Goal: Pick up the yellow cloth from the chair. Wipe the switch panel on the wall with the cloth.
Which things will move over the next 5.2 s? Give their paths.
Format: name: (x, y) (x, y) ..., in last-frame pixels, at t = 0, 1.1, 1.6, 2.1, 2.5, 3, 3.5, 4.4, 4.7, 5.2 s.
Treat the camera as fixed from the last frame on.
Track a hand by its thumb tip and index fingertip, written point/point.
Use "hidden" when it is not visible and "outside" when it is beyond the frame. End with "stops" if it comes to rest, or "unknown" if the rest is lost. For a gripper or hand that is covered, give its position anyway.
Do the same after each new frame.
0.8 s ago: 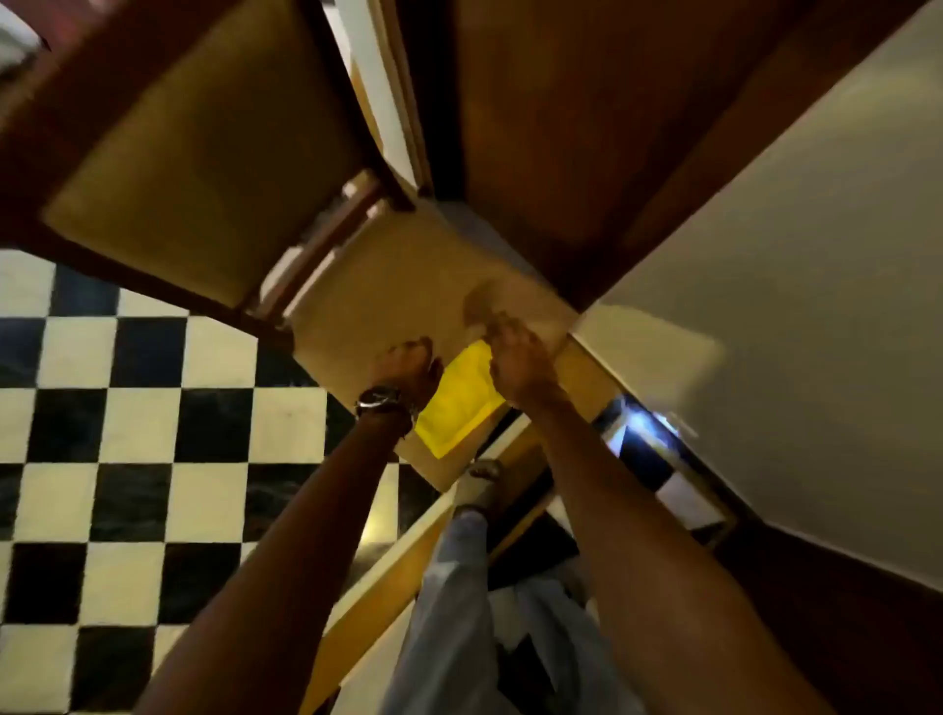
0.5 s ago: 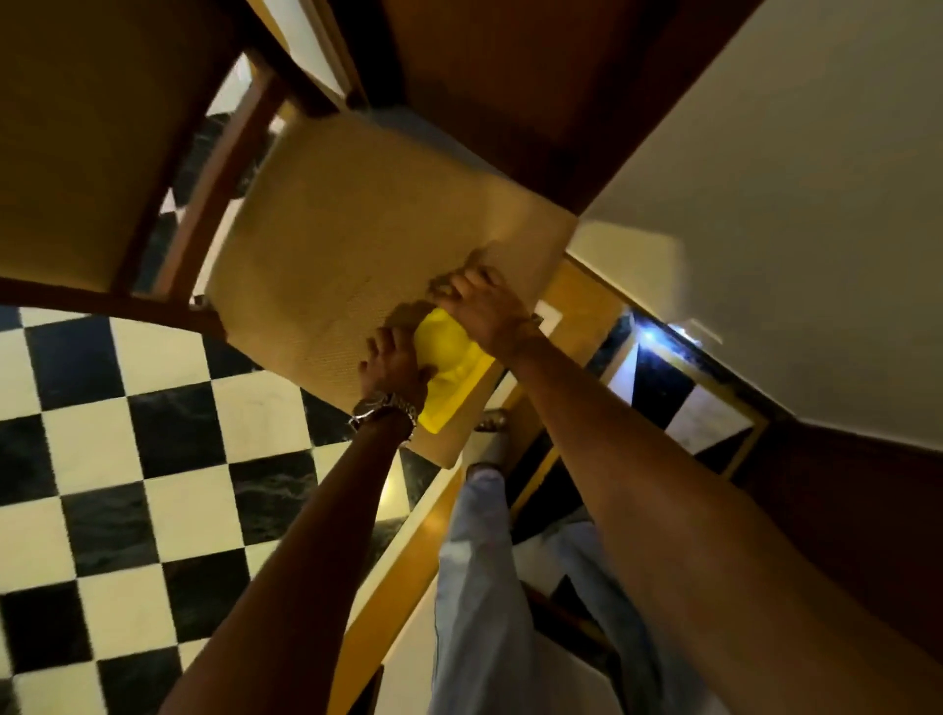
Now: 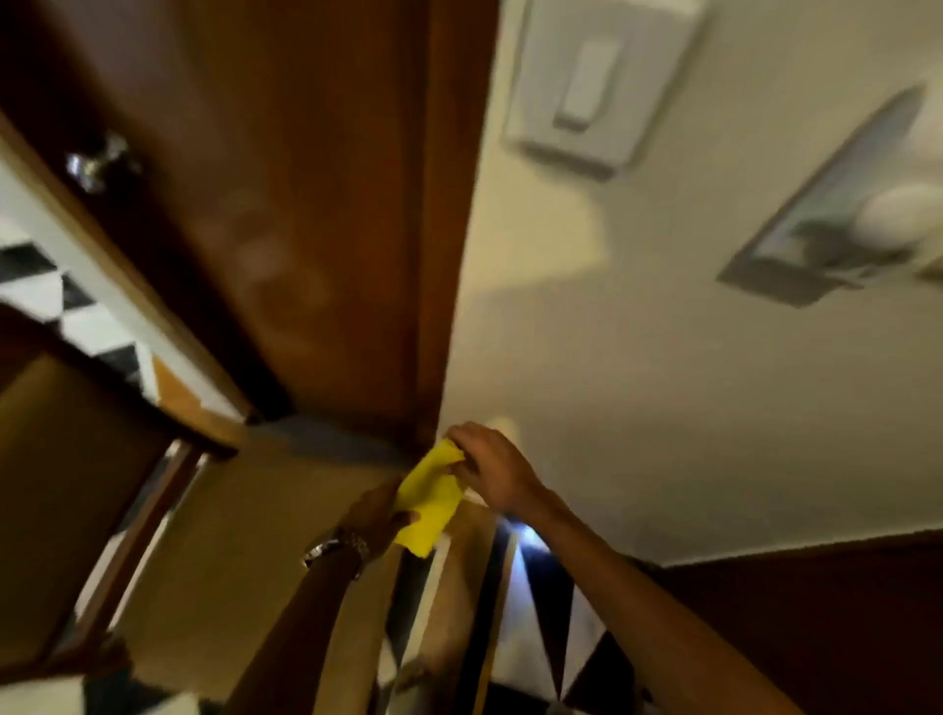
yellow cloth: (429, 497) outside outside outside outside outside outside outside outside outside
right hand: (452, 464)/(455, 433) outside (865, 314)/outside (903, 287)/outside (880, 303)/outside (902, 292)/outside (940, 322)/outside (933, 279)/outside outside outside

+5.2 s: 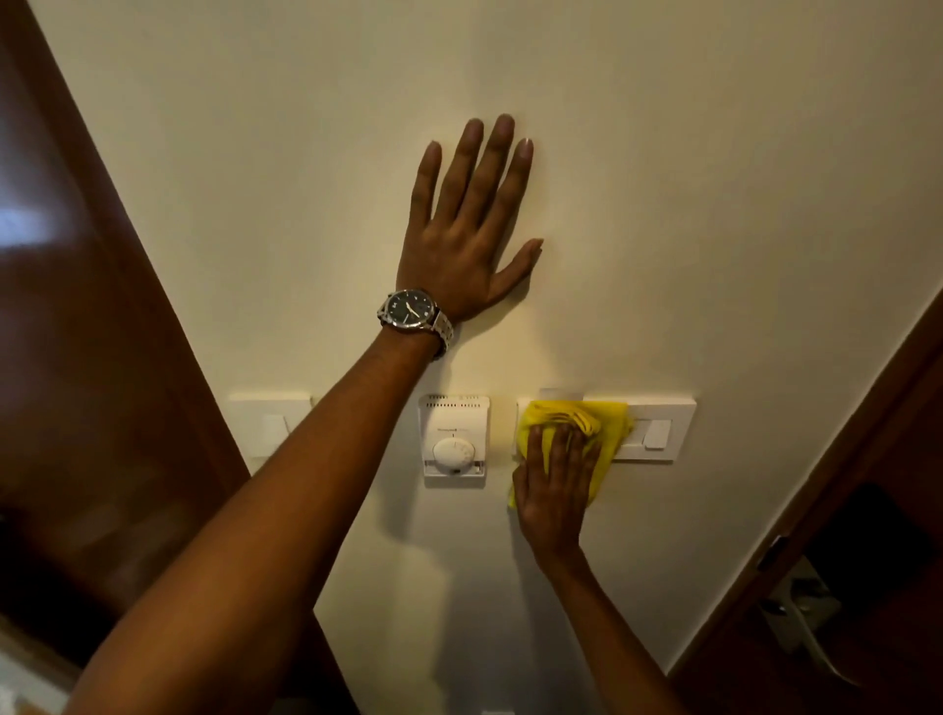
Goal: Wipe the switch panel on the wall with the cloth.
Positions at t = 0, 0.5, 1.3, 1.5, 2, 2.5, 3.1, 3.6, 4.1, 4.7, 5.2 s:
yellow cloth: (567, 447) (566, 458) (553, 463) (549, 475) (547, 467) (545, 476) (553, 481) (565, 460) (552, 464) (563, 473) (533, 537)
left hand: (531, 224)/(503, 138) (535, 227)/(507, 143) (529, 231)/(506, 144) (529, 228)/(504, 141) (531, 230)/(504, 142) (530, 230)/(502, 140) (531, 230)/(500, 140) (541, 223)/(509, 131) (537, 228)/(503, 137) (534, 224)/(506, 131) (526, 246)/(496, 166)
right hand: (529, 457)/(551, 419) (530, 465)/(551, 431) (505, 474)/(530, 435) (500, 489)/(527, 452) (497, 485)/(527, 442) (498, 482)/(531, 442) (505, 488)/(537, 450) (514, 473)/(543, 434) (505, 466)/(542, 429) (514, 476)/(549, 433) (534, 531)/(550, 492)

